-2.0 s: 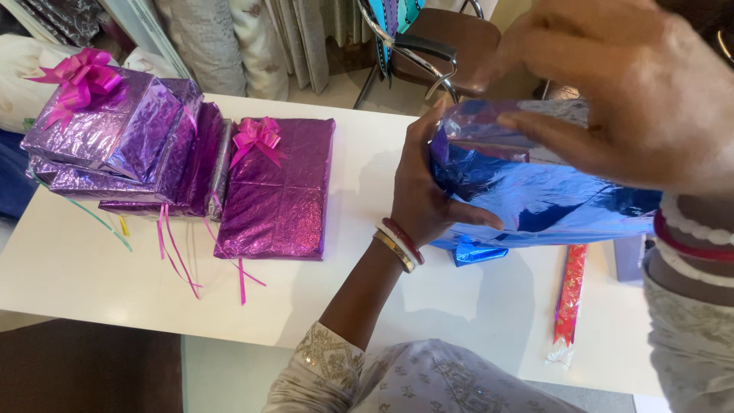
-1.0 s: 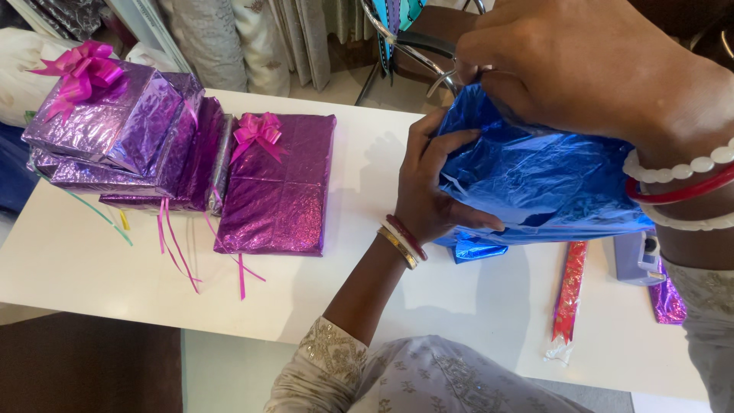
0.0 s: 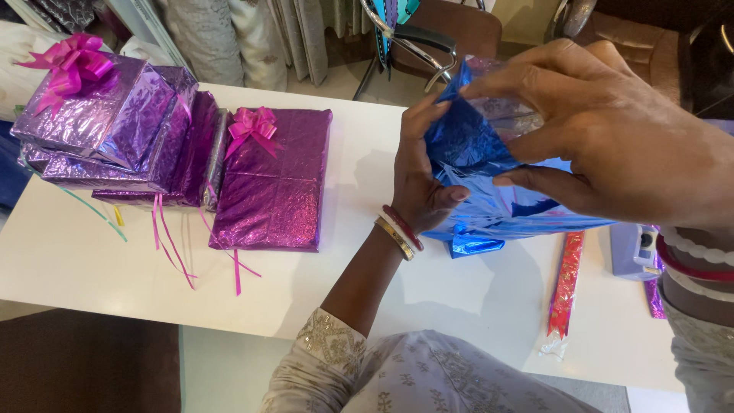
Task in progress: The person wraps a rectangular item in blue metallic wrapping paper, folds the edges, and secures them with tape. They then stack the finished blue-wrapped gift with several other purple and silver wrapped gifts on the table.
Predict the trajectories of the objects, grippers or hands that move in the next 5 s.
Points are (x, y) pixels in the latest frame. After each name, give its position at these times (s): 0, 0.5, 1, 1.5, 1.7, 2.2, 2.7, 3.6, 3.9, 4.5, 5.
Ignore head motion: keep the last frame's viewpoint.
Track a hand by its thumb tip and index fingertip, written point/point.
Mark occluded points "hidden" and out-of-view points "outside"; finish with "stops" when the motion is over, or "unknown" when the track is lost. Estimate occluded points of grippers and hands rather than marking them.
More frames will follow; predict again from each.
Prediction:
gift in blue metallic wrapping paper: (522, 189) (521, 190) (530, 185) (540, 178) (538, 179) (571, 166) (563, 168) (546, 164) (552, 165) (553, 164) (546, 170)
left hand: (469, 202)/(441, 106) (459, 199)/(436, 108) (476, 167)/(455, 125) (470, 144)/(476, 130) (465, 140)/(471, 129) (452, 139)/(458, 130) (445, 137)/(443, 131) (446, 143)/(450, 139) (452, 136)/(450, 141) (499, 126)/(502, 71) (494, 118)/(512, 105)
right hand: (511, 193)/(516, 170) (519, 194)/(521, 178) (511, 176)/(495, 149) (515, 154)/(505, 126) (518, 147)/(502, 121) (708, 204)/(730, 162) (719, 208)/(679, 191) (685, 177)/(644, 168) (707, 154)/(654, 160) (651, 122)/(684, 119) (639, 127)/(670, 119)

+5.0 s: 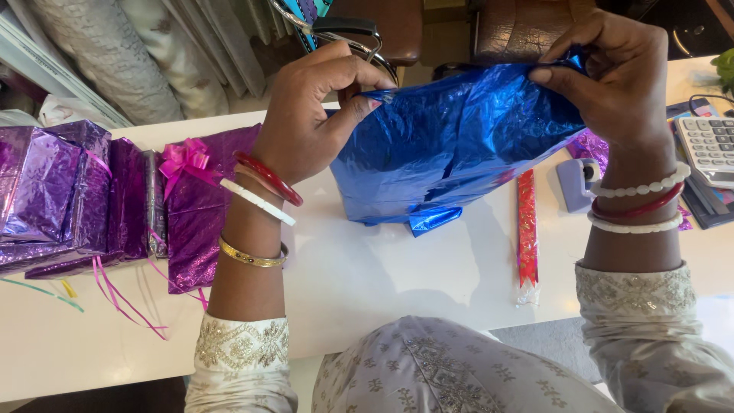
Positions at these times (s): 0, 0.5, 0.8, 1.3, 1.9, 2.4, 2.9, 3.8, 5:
gift in blue metallic wrapping paper: (450, 140) (452, 139) (452, 140) (454, 139) (454, 138) (454, 140) (462, 156) (470, 212) (480, 200)
left hand: (377, 103)/(387, 88) (369, 101)/(383, 105) (399, 92)/(369, 97) (399, 91)/(393, 69) (398, 88)/(390, 68) (401, 91)/(395, 71) (396, 113)/(395, 113) (398, 238)/(397, 229) (392, 199)/(395, 194)
right hand: (531, 76)/(555, 62) (541, 72)/(558, 70) (543, 64)/(556, 64) (547, 84)/(575, 29) (586, 80)/(587, 66) (550, 86)/(566, 67) (564, 116)/(573, 111) (574, 227)/(579, 220) (593, 213)/(580, 192)

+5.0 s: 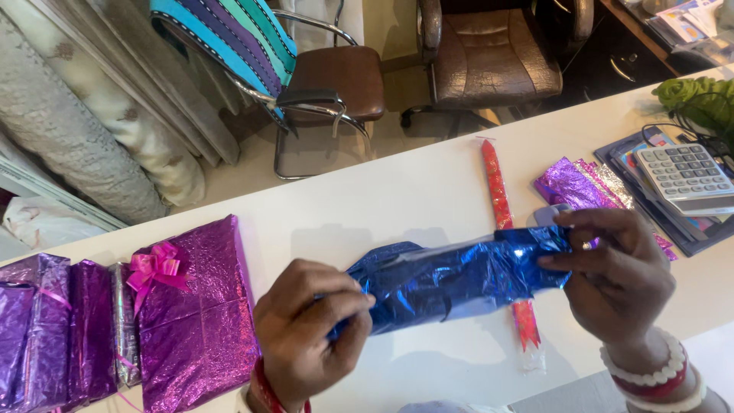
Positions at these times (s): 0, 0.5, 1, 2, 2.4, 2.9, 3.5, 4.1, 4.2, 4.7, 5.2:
gift in blue metallic wrapping paper: (453, 281) (414, 221) (413, 218) (418, 221) (417, 220) (416, 220) (416, 220) (414, 221) (414, 221) stops
left hand: (362, 301)/(362, 302) (334, 192)/(336, 184) (357, 181)/(357, 145) (402, 163)/(395, 150) (404, 157)/(413, 138) (425, 150)/(417, 142) (435, 147)/(424, 140) (428, 145)/(431, 144) (432, 142)/(433, 143) (379, 175)/(361, 141) (353, 179)/(352, 169)
right hand: (571, 270)/(552, 253) (499, 166)/(491, 146) (490, 158)/(478, 131) (484, 150)/(478, 139) (475, 147)/(477, 134) (475, 145)/(476, 137) (473, 147)/(469, 135) (458, 141)/(455, 125) (460, 141)/(458, 130) (464, 142)/(460, 134) (466, 142)/(461, 134)

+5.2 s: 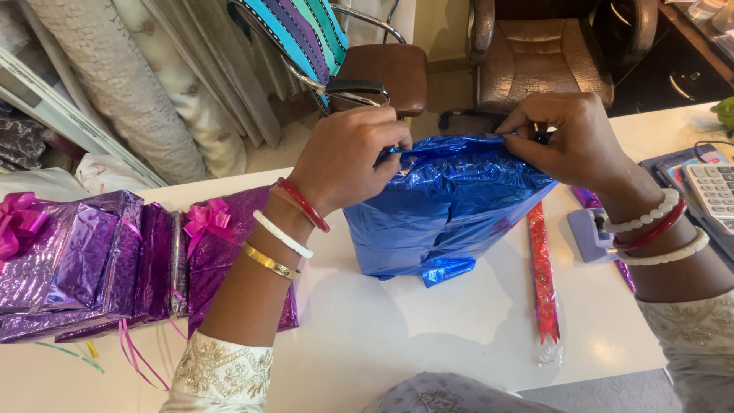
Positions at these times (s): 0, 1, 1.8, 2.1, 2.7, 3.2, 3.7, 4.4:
left hand: (399, 158)/(400, 148) (467, 144)/(446, 140) (483, 137)/(474, 135) (484, 132)/(478, 127) (495, 147)/(490, 141) (503, 163)/(529, 134) (497, 188)/(508, 146) (498, 183)/(514, 147)
right hand: (509, 137)/(505, 129) (524, 128)/(508, 122) (508, 139)/(513, 121) (502, 141)/(508, 129) (551, 107)/(531, 117) (548, 108)/(553, 100) (548, 144)/(546, 127) (643, 151)/(640, 146)

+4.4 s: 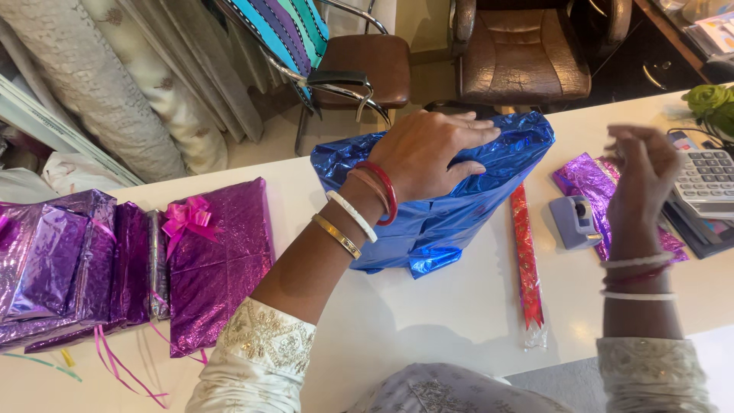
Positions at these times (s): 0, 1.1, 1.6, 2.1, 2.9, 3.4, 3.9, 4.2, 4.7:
piece of clear tape: hidden hidden (595, 241) (619, 207) (514, 110) (522, 117) hidden hidden hidden
right hand: (621, 136)/(617, 131) (610, 226)/(602, 231) (591, 239)/(587, 242) (632, 204)/(624, 207) (520, 118)/(520, 97) (522, 126)/(550, 100) (614, 198)/(613, 197) (592, 221)/(594, 222) (612, 231)/(605, 233)

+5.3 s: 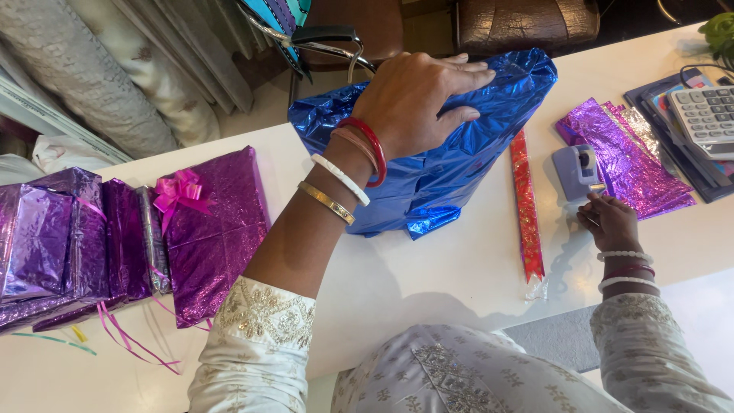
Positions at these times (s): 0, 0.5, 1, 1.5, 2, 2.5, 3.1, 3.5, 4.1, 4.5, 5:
piece of clear tape: (596, 190) (587, 207) (593, 78) (501, 36) (495, 34) (481, 48) hidden hidden hidden hidden hidden
left hand: (475, 114)/(488, 78) (474, 115)/(489, 76) (469, 120)/(492, 62) (475, 120)/outside (481, 117)/outside (480, 114)/outside (487, 117)/(506, 3) (475, 94)/(483, 30) (456, 103)/(429, 101) stops
right hand: (592, 192)/(590, 196) (584, 204)/(582, 206) (604, 86)/(597, 81) (490, 56)/(495, 19) (494, 56)/(494, 16) (492, 58)/(497, 42) (530, 113)/(506, 74) (520, 126)/(513, 70) (593, 180)/(594, 179) (593, 174)/(590, 178) (596, 174)/(592, 177)

